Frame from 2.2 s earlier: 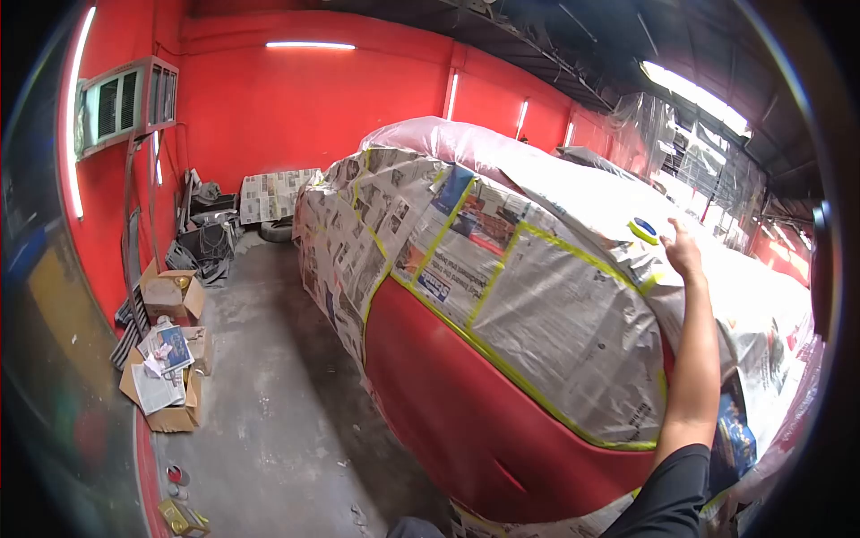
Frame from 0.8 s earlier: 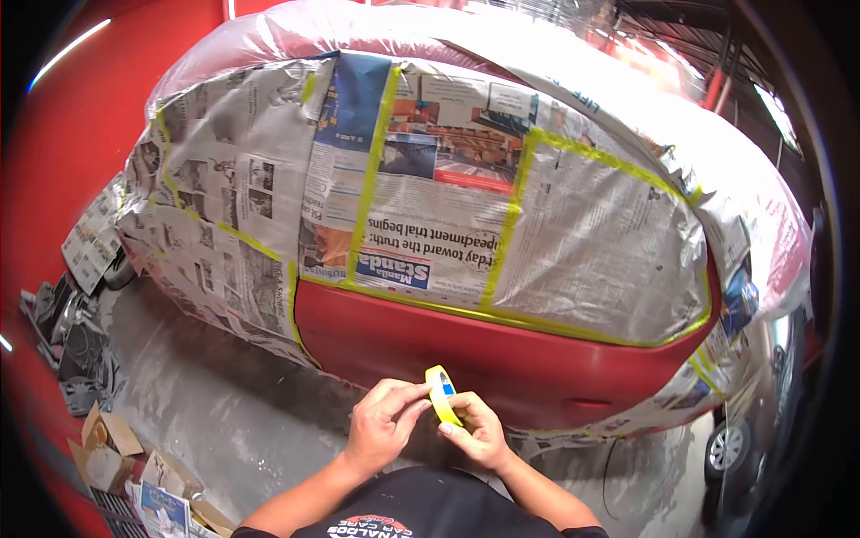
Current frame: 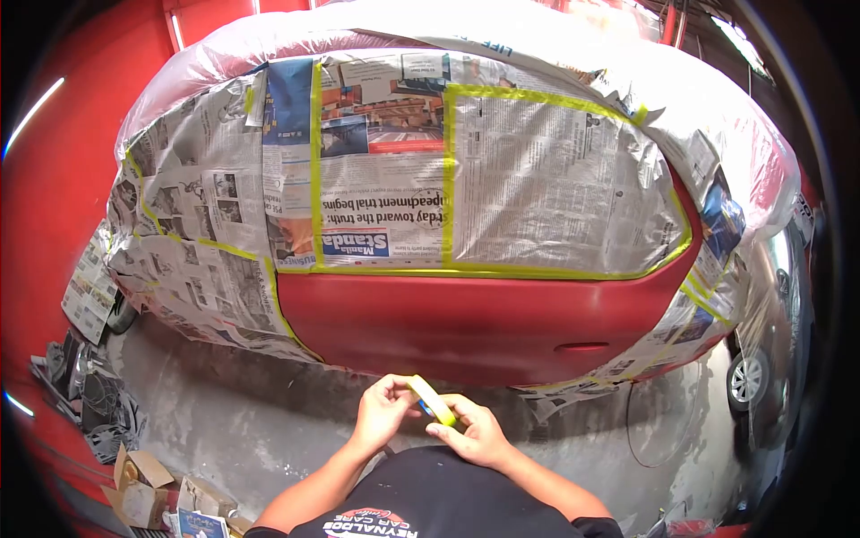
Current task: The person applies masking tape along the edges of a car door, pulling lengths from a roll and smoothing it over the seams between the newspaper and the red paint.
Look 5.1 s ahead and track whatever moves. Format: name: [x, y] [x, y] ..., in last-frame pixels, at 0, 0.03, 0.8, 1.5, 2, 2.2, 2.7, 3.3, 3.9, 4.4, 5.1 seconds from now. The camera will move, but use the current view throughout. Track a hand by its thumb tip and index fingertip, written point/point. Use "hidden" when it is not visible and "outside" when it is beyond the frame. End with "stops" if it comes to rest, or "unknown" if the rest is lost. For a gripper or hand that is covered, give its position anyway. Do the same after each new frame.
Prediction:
yellow masking tape roll: [433, 401] [433, 402] [449, 414] [457, 420] [459, 404] [459, 396] [525, 405] [475, 395] [391, 372] [389, 347] [361, 284]
left hand: [414, 390]/[416, 381] [414, 390]/[416, 383] [427, 411]/[442, 395] [456, 425]/[443, 415] [444, 397]/[427, 393] [444, 387]/[429, 389] [456, 444]/[458, 432] [445, 399]/[446, 389] [364, 373]/[360, 369] [357, 352]/[356, 350] [300, 277]/[296, 276]
right hand: [430, 427]/[429, 402] [431, 426]/[430, 402] [438, 427]/[437, 409] [459, 423]/[453, 418] [464, 422]/[477, 390] [449, 441]/[465, 423] [509, 434]/[514, 424] [469, 429]/[476, 418] [378, 398]/[391, 390] [377, 372]/[389, 365] [361, 318]/[339, 288]

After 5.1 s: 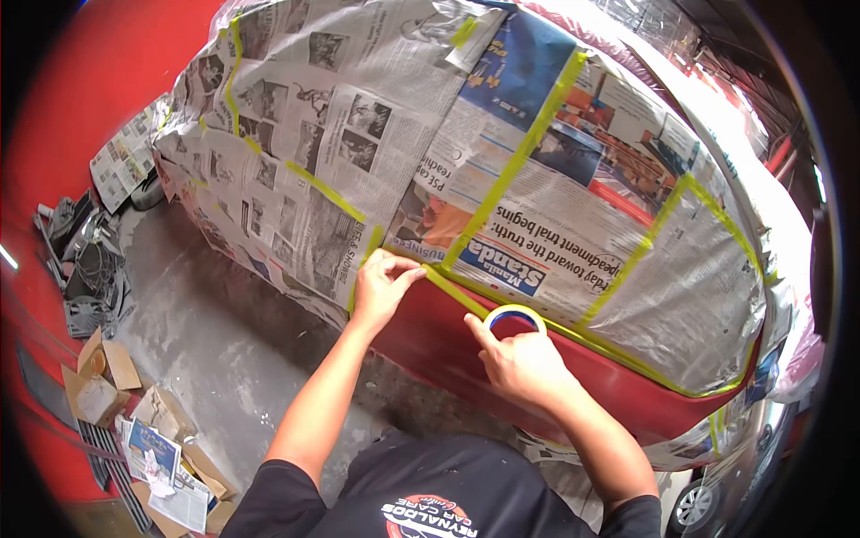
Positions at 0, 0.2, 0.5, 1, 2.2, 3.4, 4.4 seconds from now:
right hand: [490, 361]/[478, 316] [491, 342]/[480, 296] [485, 342]/[479, 294] [484, 337]/[481, 290] [486, 340]/[481, 292] [494, 343]/[488, 294] [494, 342]/[489, 293]

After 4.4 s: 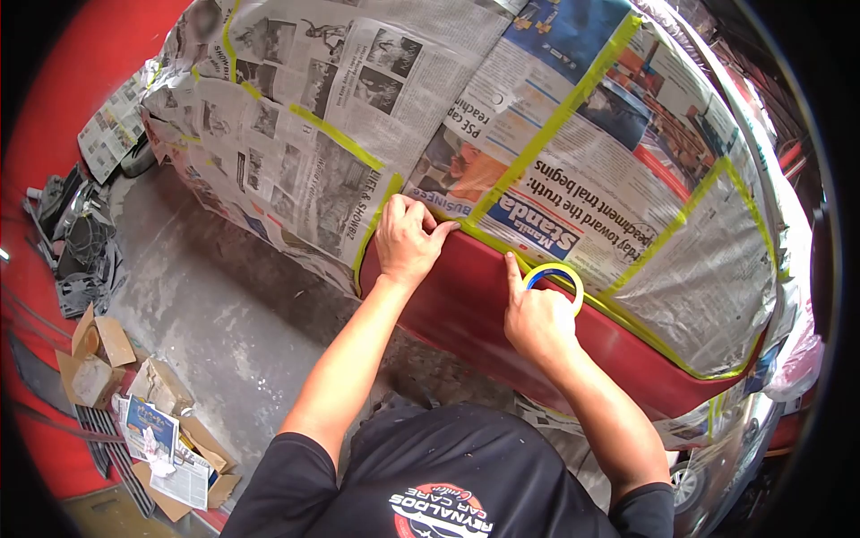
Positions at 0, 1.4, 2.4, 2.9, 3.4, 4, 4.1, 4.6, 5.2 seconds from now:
yellow masking tape roll: [552, 289] [551, 324] [674, 369] [673, 374] [674, 371] [665, 364] stops
left hand: [452, 225]/[427, 226] [464, 229]/[443, 224] [470, 233]/[462, 229] [463, 225]/[460, 221] [471, 230]/[465, 226] [481, 238]/[477, 234] [483, 238]/[479, 233] [456, 225]/[454, 221] [481, 231]/[479, 227]
right hand: [521, 308]/[518, 255] [531, 354]/[538, 327] [661, 364]/[657, 365] [661, 369]/[659, 371] [660, 366]/[657, 368] [649, 358]/[645, 359] [649, 358]/[644, 359] [652, 360]/[648, 362] [650, 363]/[648, 365]

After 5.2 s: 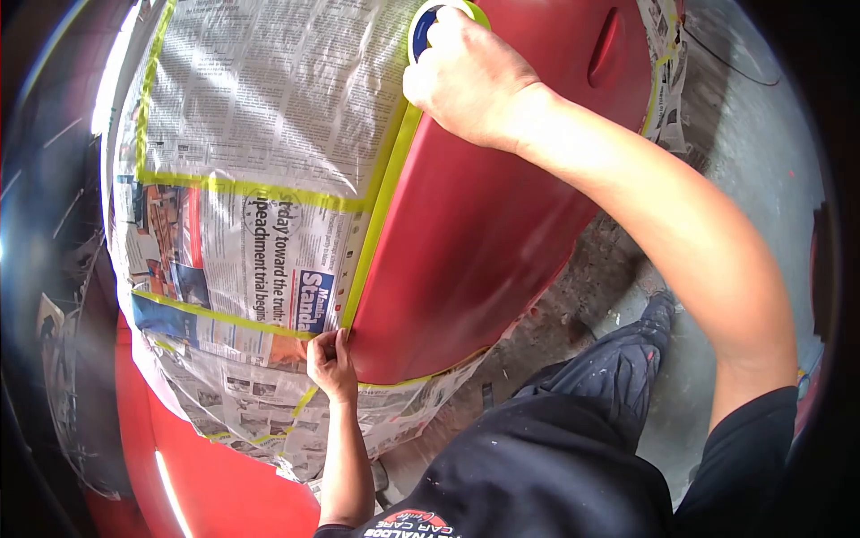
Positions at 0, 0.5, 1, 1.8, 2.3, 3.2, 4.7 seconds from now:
yellow masking tape roll: [442, 32] [440, 32] [439, 33] outside outside outside outside
left hand: [340, 332]/[335, 336] [347, 315]/[341, 319] [356, 291]/[351, 297] [361, 264]/[357, 270] [361, 264]/[353, 271] [372, 230]/[367, 237] [403, 131]/[397, 140]
right hand: [445, 81]/[455, 78] [442, 86]/[450, 86] [442, 87]/[447, 88] outside outside outside outside

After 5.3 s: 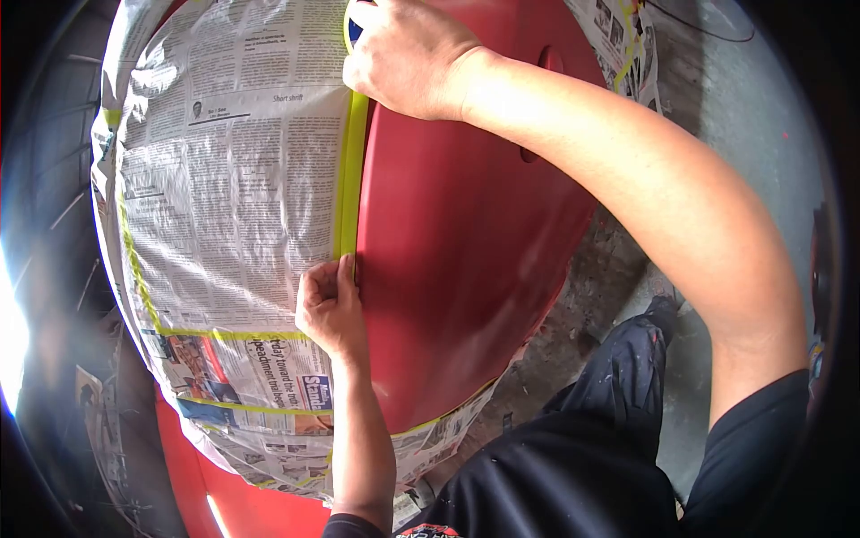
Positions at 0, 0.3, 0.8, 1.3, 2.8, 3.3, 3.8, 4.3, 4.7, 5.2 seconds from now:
yellow masking tape roll: [357, 27] [368, 16] [390, 6] outside outside outside outside outside outside outside
left hand: [344, 256]/[340, 265] [350, 220]/[345, 230] [347, 208]/[342, 220] [347, 209]/[340, 223] [349, 199]/[340, 208] [352, 179]/[343, 189] [357, 128]/[347, 141] [360, 105]/[349, 118] [361, 95]/[350, 106] [356, 104]/[344, 116]
right hand: [375, 65]/[387, 58] [379, 67]/[385, 61] [418, 111]/[435, 102] outside outside outside outside outside outside outside

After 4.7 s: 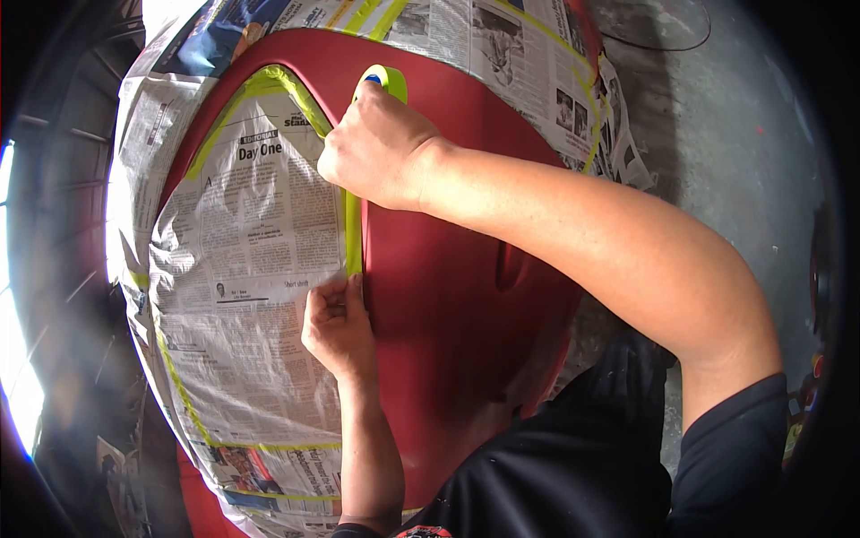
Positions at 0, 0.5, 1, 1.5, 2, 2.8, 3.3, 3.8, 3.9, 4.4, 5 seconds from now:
yellow masking tape roll: [382, 87] [347, 87] [392, 74] [377, 82] [374, 88] [401, 75] [375, 84] [372, 82] [372, 82] [376, 83] [362, 91]
left hand: [355, 277]/[347, 287] [352, 284]/[344, 295] [354, 282]/[344, 292] [356, 279]/[348, 289] [354, 269]/[347, 281] [351, 267]/[346, 280] [352, 258]/[344, 270] [355, 260]/[347, 273] [355, 258]/[349, 272] [355, 248]/[347, 265] [351, 270]/[342, 287]
right hand: [365, 155]/[375, 160] [324, 196]/[334, 191] [354, 165]/[367, 167] [356, 158]/[364, 164] [352, 163]/[361, 166] [376, 158]/[384, 162] [361, 151]/[368, 154] [354, 153]/[364, 157] [353, 153]/[363, 157] [353, 154]/[364, 158] [345, 156]/[353, 158]

